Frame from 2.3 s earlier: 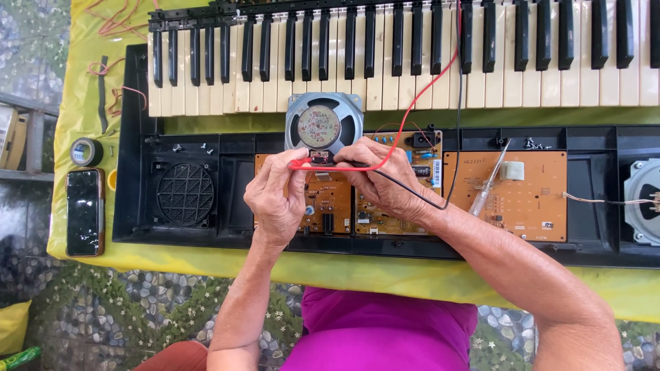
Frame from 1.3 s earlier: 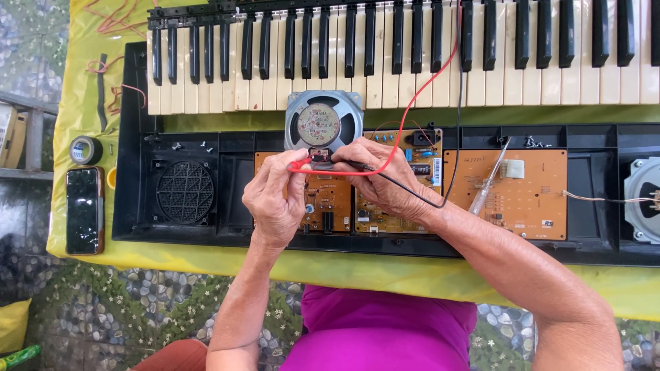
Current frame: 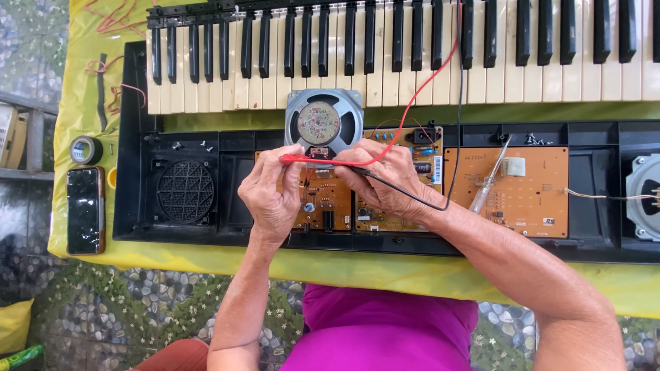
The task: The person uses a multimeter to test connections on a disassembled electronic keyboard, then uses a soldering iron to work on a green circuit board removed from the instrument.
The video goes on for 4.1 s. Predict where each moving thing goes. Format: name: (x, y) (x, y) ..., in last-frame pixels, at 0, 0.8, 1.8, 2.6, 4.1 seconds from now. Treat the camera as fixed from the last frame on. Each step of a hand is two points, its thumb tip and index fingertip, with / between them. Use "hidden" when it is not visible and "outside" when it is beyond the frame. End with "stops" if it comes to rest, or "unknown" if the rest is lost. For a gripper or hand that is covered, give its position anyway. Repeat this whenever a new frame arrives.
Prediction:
red multimeter probe: (289, 159) (293, 160) (281, 157) (288, 164) (244, 177)
left hand: (300, 157)/(301, 149) (302, 160)/(303, 151) (296, 155)/(295, 146) (298, 162)/(298, 153) (260, 173)/(252, 170)

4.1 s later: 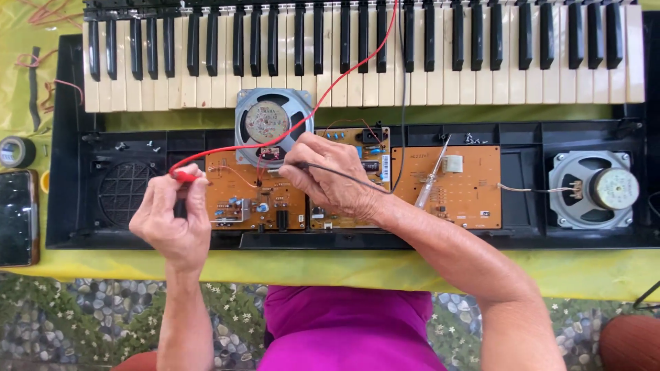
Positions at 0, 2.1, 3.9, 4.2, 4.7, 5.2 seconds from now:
red multimeter probe: (186, 176) outside (588, 99) (540, 76) (540, 76) hidden
black multimeter probe: (299, 165) outside hidden hidden hidden hidden
square silver-framed speaker: (273, 125) (273, 125) (274, 124) (273, 125) (245, 97) (166, 72)
left hand: (202, 172)/(194, 169) outside (282, 141)/(276, 107) (277, 142)/(276, 107) (248, 126)/(239, 64) (191, 93)/(141, 43)
right hand: (283, 164)/(287, 164) outside outside outside (309, 127)/(305, 95) (241, 102)/(239, 91)

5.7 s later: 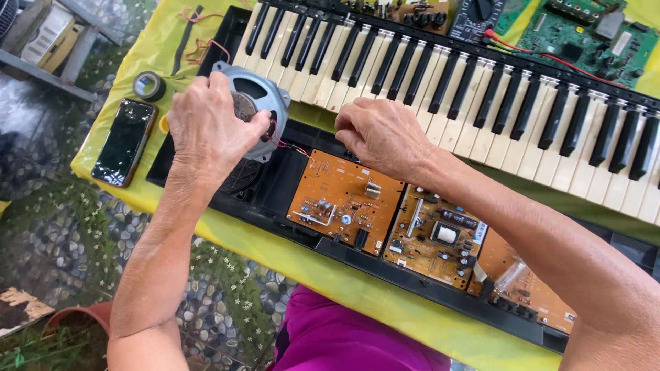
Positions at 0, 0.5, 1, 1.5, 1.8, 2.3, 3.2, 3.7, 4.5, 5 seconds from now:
square silver-framed speaker: (245, 111) (223, 152) (228, 157) stops
left hand: (265, 108)/(223, 101) (237, 143)/(201, 137) (240, 153)/(209, 137) (236, 154)/(211, 140) (235, 154)/(211, 140) (234, 155)/(213, 140) (228, 178)/(213, 137) (230, 176)/(218, 140) (228, 175)/(216, 145) (234, 173)/(226, 136)
right hand: (341, 130)/(345, 132) (316, 149)/(322, 154) (291, 154)/(294, 152) (286, 152)/(280, 137) (283, 150)/(271, 132) (282, 149)/(266, 139) (279, 159)/(279, 144) (286, 165)/(281, 156) (291, 171)/(284, 156) (336, 154)/(321, 141)

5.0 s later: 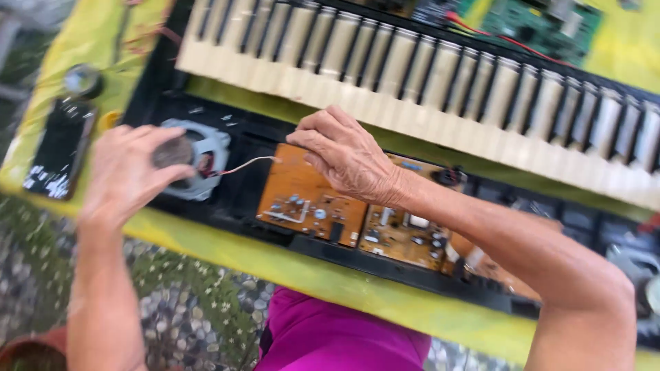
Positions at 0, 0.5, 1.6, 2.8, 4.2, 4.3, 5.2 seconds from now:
square silver-framed speaker: (188, 158) (215, 154) stops
clear-handled tester screwdriver: (480, 249) (480, 249) (480, 249) (458, 274) (455, 249) (455, 250) (487, 258)
left hand: (196, 176)/(183, 136) (244, 184)/(255, 133) (383, 240)/(422, 206) (474, 256)/(494, 246) (479, 240)/(483, 240) (476, 240)/(484, 240) (522, 257)/(531, 255)
right hand: (306, 149)/(289, 137) (501, 194)/(498, 167) (545, 313)/(532, 317) (486, 274)/(497, 259) outside outside outside

